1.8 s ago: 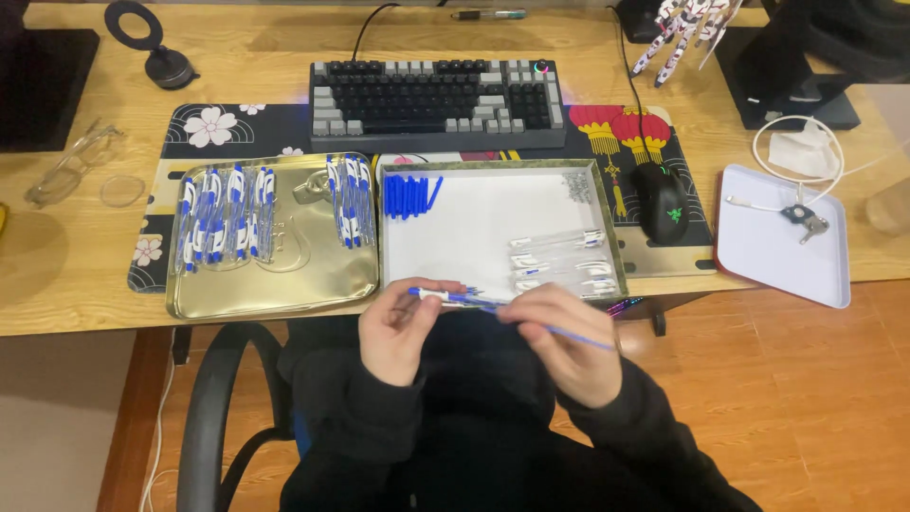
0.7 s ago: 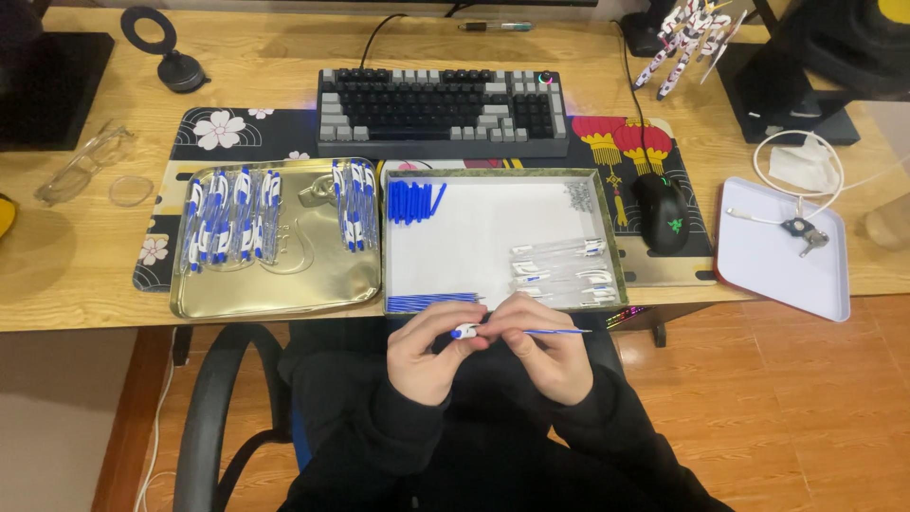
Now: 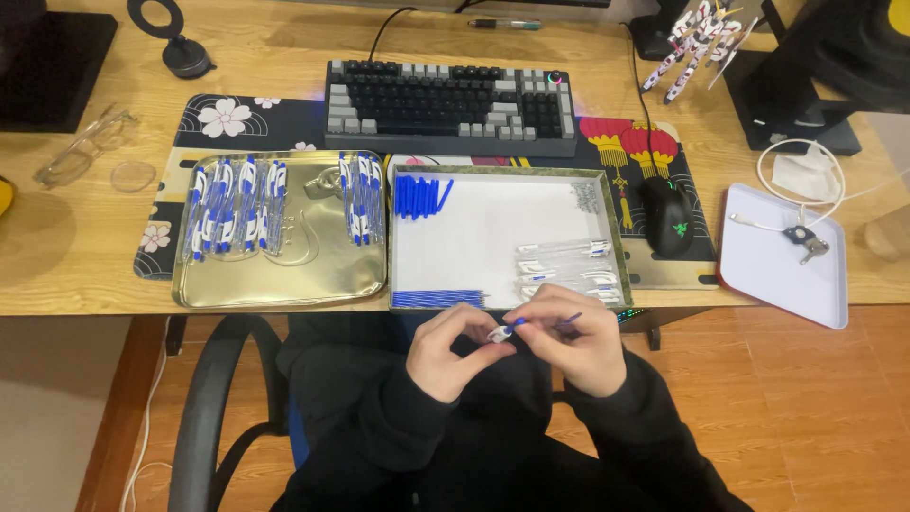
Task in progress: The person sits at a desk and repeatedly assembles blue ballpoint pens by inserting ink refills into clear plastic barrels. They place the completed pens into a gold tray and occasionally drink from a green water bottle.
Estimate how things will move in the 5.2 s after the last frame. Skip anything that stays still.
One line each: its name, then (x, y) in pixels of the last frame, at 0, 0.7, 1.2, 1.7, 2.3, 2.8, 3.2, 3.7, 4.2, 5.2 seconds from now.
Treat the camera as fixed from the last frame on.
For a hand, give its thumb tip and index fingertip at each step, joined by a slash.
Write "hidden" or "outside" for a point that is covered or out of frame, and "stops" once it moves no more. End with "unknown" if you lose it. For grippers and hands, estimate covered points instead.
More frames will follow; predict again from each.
thin blue ink refill: (566, 320) (437, 170) (442, 168) (471, 213) (500, 194) (480, 209) (523, 178) (581, 168) (568, 229) (576, 225)
clear pen barrel with white clip: (499, 334) (510, 338) (511, 338) (479, 316) (465, 228) (480, 207) (520, 172) (585, 164) (559, 245) (560, 248)
blue pen plunger: (518, 324) (433, 197) (444, 196) (436, 195) (436, 195) (436, 195) hidden hidden hidden hidden
thin blue ink refill: hidden hidden hidden hidden hidden (435, 234) (452, 258) (459, 292) (451, 291) (441, 289)
left hand: (512, 343)/(498, 330) (514, 350)/(516, 336) (512, 352)/(513, 339) (476, 311)/(477, 288) (447, 252)/(440, 238) (430, 251)/(429, 242) (432, 267)/(436, 260) (458, 294)/(441, 290) (450, 293)/(443, 270) (369, 245)/(366, 229)
right hand: (510, 325)/(504, 316) (439, 206)/(434, 195) (454, 188)/(454, 187) (465, 222)/(472, 236) (472, 224)/(466, 209) (472, 209)/(464, 203) (518, 192)/(517, 184) (594, 182)/(598, 174) (580, 242)/(577, 230) (576, 234)/(576, 234)

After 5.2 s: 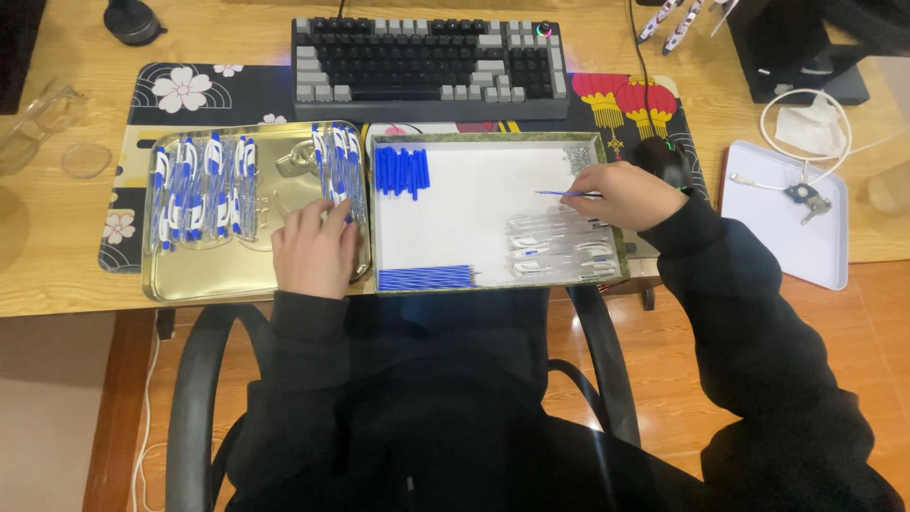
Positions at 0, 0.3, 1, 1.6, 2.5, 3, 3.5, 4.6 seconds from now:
thin blue ink refill: (569, 193) (575, 191) (563, 210) (523, 313) (543, 346) (511, 353) (565, 299) (541, 303)
clear pen barrel with white clip: (321, 171) (321, 171) (291, 194) (439, 324) (453, 311) (435, 301) (459, 330) (429, 295)
left hand: (350, 225)/(346, 208) (336, 218)/(332, 215) (290, 229)/(277, 226) (434, 316)/(419, 307) (456, 313)/(449, 288) (458, 313)/(444, 296) (478, 334)/(464, 321) (433, 303)/(440, 289)
right hand: (570, 203)/(569, 203) (572, 198)/(571, 202) (559, 237)/(543, 233) (489, 305)/(465, 297) (513, 326)/(498, 308) (476, 331)/(459, 316) (533, 294)/(496, 292) (516, 292)/(481, 280)

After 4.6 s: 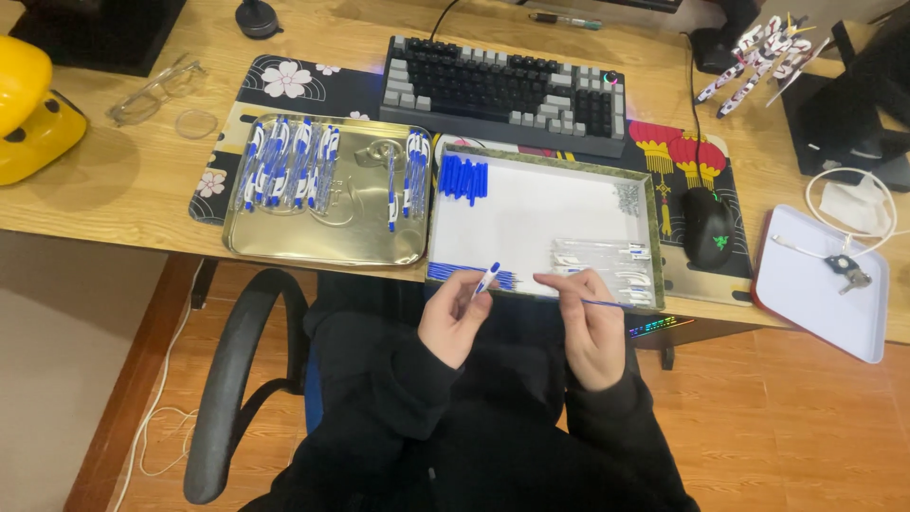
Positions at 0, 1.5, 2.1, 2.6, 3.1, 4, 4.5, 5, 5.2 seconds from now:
thin blue ink refill: (590, 302) (573, 324) (569, 312) (606, 298) (465, 163) (540, 238) (605, 150) (510, 212) (553, 179)
clear pen barrel with white clip: (483, 283) (493, 319) (515, 317) (529, 327) (536, 334) (488, 232) (542, 180) (500, 207) (543, 174)
blue pen plunger: hidden hidden hidden (537, 314) (468, 190) (484, 182) (484, 182) hidden hidden
left hand: (485, 292)/(491, 283) (517, 322)/(509, 306) (520, 324)/(516, 315) (527, 335)/(526, 327) (530, 346)/(535, 336) (483, 239)/(472, 217) (482, 246)/(479, 236) (476, 248)/(475, 236) (480, 255)/(483, 246)
right hand: (568, 288)/(537, 274) (533, 314)/(513, 314) (553, 309)/(532, 292) (545, 298)/(538, 296) (459, 181)/(458, 173) (517, 251)/(501, 247) (548, 172)/(556, 166) (490, 224)/(488, 214) (530, 197)/(530, 188)

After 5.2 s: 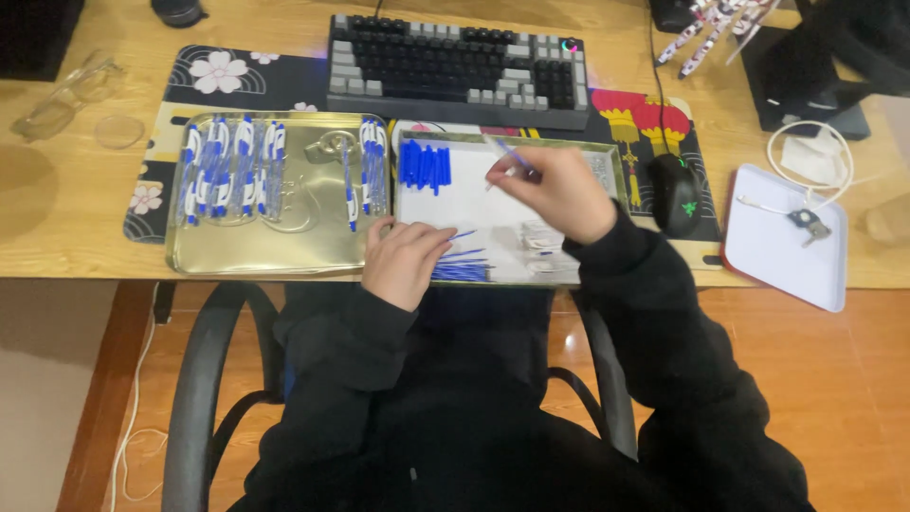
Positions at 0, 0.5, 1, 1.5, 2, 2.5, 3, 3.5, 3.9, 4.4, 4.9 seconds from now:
thin blue ink refill: (518, 159) (602, 129) (608, 175) (585, 215) (588, 207) (580, 207) (574, 287) (539, 310) (543, 304) (533, 301) (484, 139)
clear pen barrel with white clip: (508, 154) (602, 135) (601, 185) (562, 222) (562, 222) (562, 222) hidden hidden hidden hidden hidden
clear pen barrel with white clip: (350, 188) (350, 188) (350, 188) (350, 188) (340, 182) (325, 213) (422, 279) (460, 287) (469, 302) (485, 302) (508, 316)
blue pen plunger: hidden hidden hidden hidden hidden hidden hidden hidden hidden (492, 295) (470, 184)
thin blue ink refill: (456, 236) (467, 260) (463, 259) (448, 258) hidden hidden hidden hidden hidden hidden hidden
left hand: (450, 245)/(452, 236) (462, 276)/(449, 261) (460, 274)/(455, 251) (370, 220)/(363, 205) (353, 221)/(345, 208) (314, 223)/(290, 186) (402, 265)/(393, 250) (462, 290)/(446, 262) (477, 298)/(471, 279) (497, 312)/(494, 288) (502, 326)/(511, 313)
right hand: (495, 181)/(494, 171) (600, 156)/(609, 156) (607, 200)/(598, 179) (583, 238)/(585, 228) (586, 220)/(585, 217) (578, 216)/(577, 213) (527, 277)/(513, 272) (488, 297)/(472, 290) (501, 296)/(479, 296) (496, 299)/(493, 286) (462, 166)/(464, 166)

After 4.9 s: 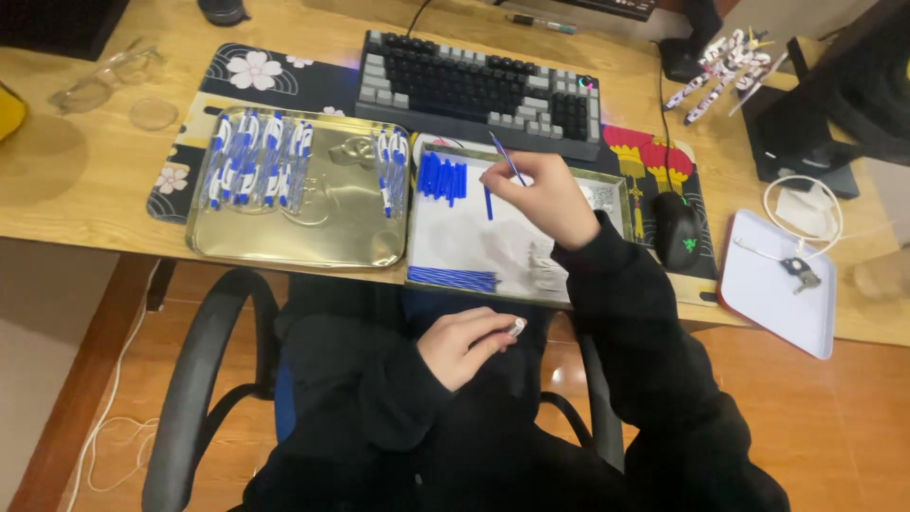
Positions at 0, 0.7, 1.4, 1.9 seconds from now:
thin blue ink refill: (508, 159) (466, 158) (620, 247) (631, 176)
clear pen barrel with white clip: (516, 327) (495, 317) (553, 246) (599, 171)
blue pen plunger: (488, 201) (465, 182) stops
left hand: (510, 336)/(519, 325) (495, 329)/(509, 308) (491, 261)/(493, 246) (474, 247)/(476, 236)
right hand: (485, 182)/(486, 183) (475, 178)/(478, 191) (561, 261)/(559, 243) (577, 176)/(581, 185)

